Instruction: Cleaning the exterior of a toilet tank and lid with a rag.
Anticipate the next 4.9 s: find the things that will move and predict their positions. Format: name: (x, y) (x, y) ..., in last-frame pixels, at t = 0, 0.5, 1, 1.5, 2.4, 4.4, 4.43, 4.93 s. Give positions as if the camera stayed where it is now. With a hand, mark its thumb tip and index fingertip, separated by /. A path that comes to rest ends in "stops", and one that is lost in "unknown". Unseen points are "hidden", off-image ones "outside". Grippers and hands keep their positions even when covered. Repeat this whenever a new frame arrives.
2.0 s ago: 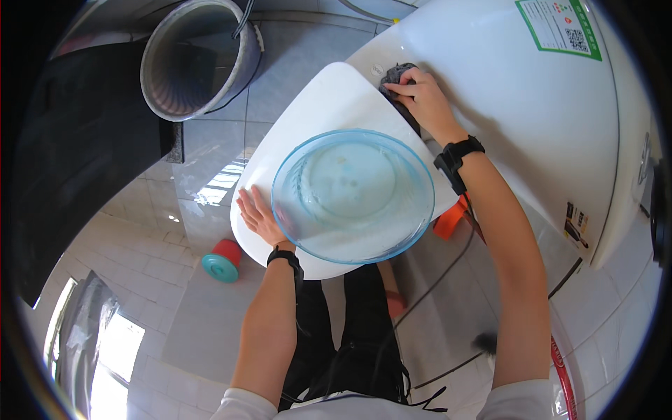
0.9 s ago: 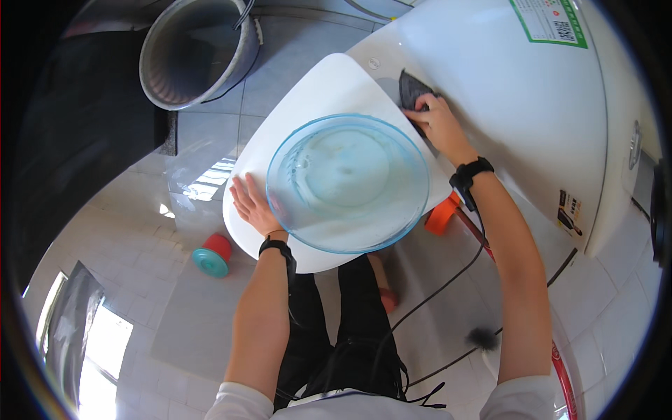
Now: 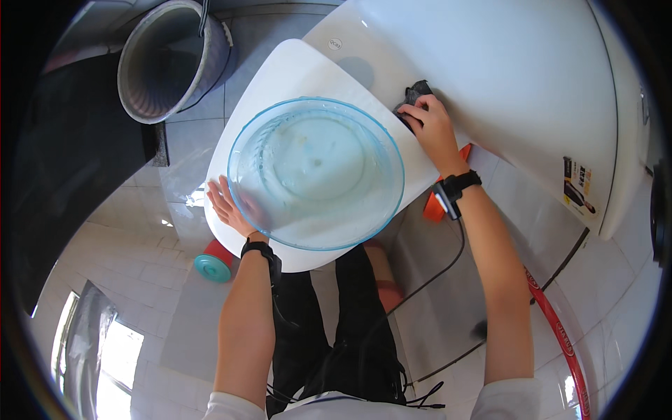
gray rag: (415, 100) (412, 95) (409, 93) (390, 73) (364, 29) (442, 145) (442, 146) (424, 189)
right hand: (409, 114)/(406, 108) (405, 115)/(402, 106) (403, 115)/(401, 107) (391, 81)/(388, 72) (373, 56)/(352, 38) (427, 174)/(427, 151) (426, 175)/(430, 152) (417, 192)/(429, 180)

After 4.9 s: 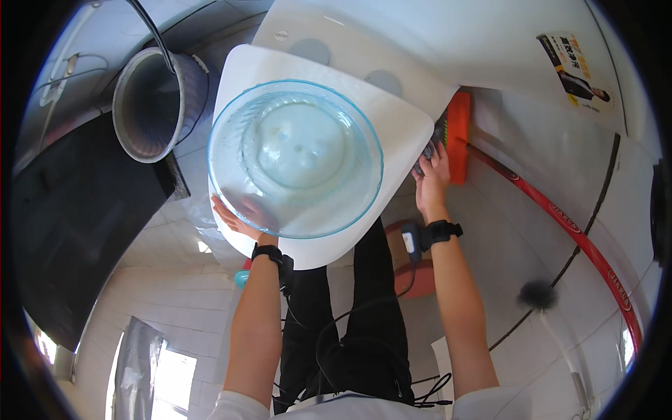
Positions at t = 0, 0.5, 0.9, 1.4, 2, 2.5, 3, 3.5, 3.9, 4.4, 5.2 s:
gray rag: (432, 150) (437, 220) (321, 174) (401, 164) (356, 129) (302, 191) (304, 103) (274, 229) (260, 78) (248, 203) (243, 195)
translucent blue plastic basin: (295, 157) (295, 157) (283, 161) (225, 201) (213, 225) (185, 257) (178, 285) (180, 280) (181, 284) (176, 285) (179, 289)
left hand: (244, 193)/(215, 192) (231, 202)/(243, 182) (270, 213)/(251, 189) (243, 251)/(213, 239) (246, 262)/(212, 252) (217, 287)/(203, 278) (208, 313)/(201, 307) (212, 310)/(206, 301) (212, 311)/(207, 303) (208, 313)/(204, 305) (212, 317)/(209, 309)
right hand: (424, 155)/(436, 139) (460, 218)/(460, 190) (343, 193)/(331, 159) (464, 190)/(466, 138) (372, 145)/(380, 121) (294, 206)/(285, 185) (294, 117)/(286, 94) (277, 244)/(260, 232) (252, 91)/(247, 71) (253, 210)/(237, 200) (247, 202)/(232, 191)

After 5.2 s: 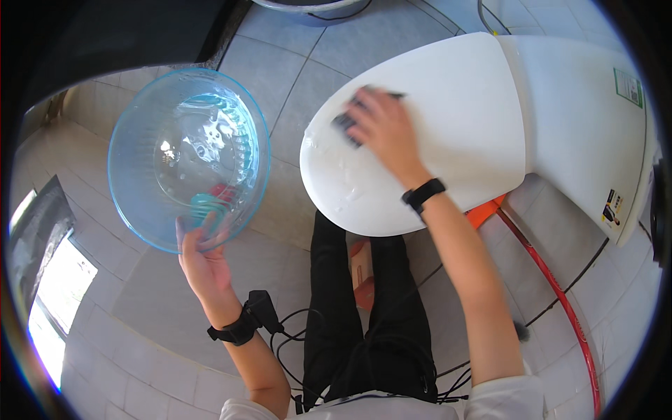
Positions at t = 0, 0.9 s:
gray rag: (359, 115) (317, 161)
translucent blue plastic basin: (190, 160) (185, 177)
right hand: (354, 124)/(353, 102) (306, 188)/(312, 179)

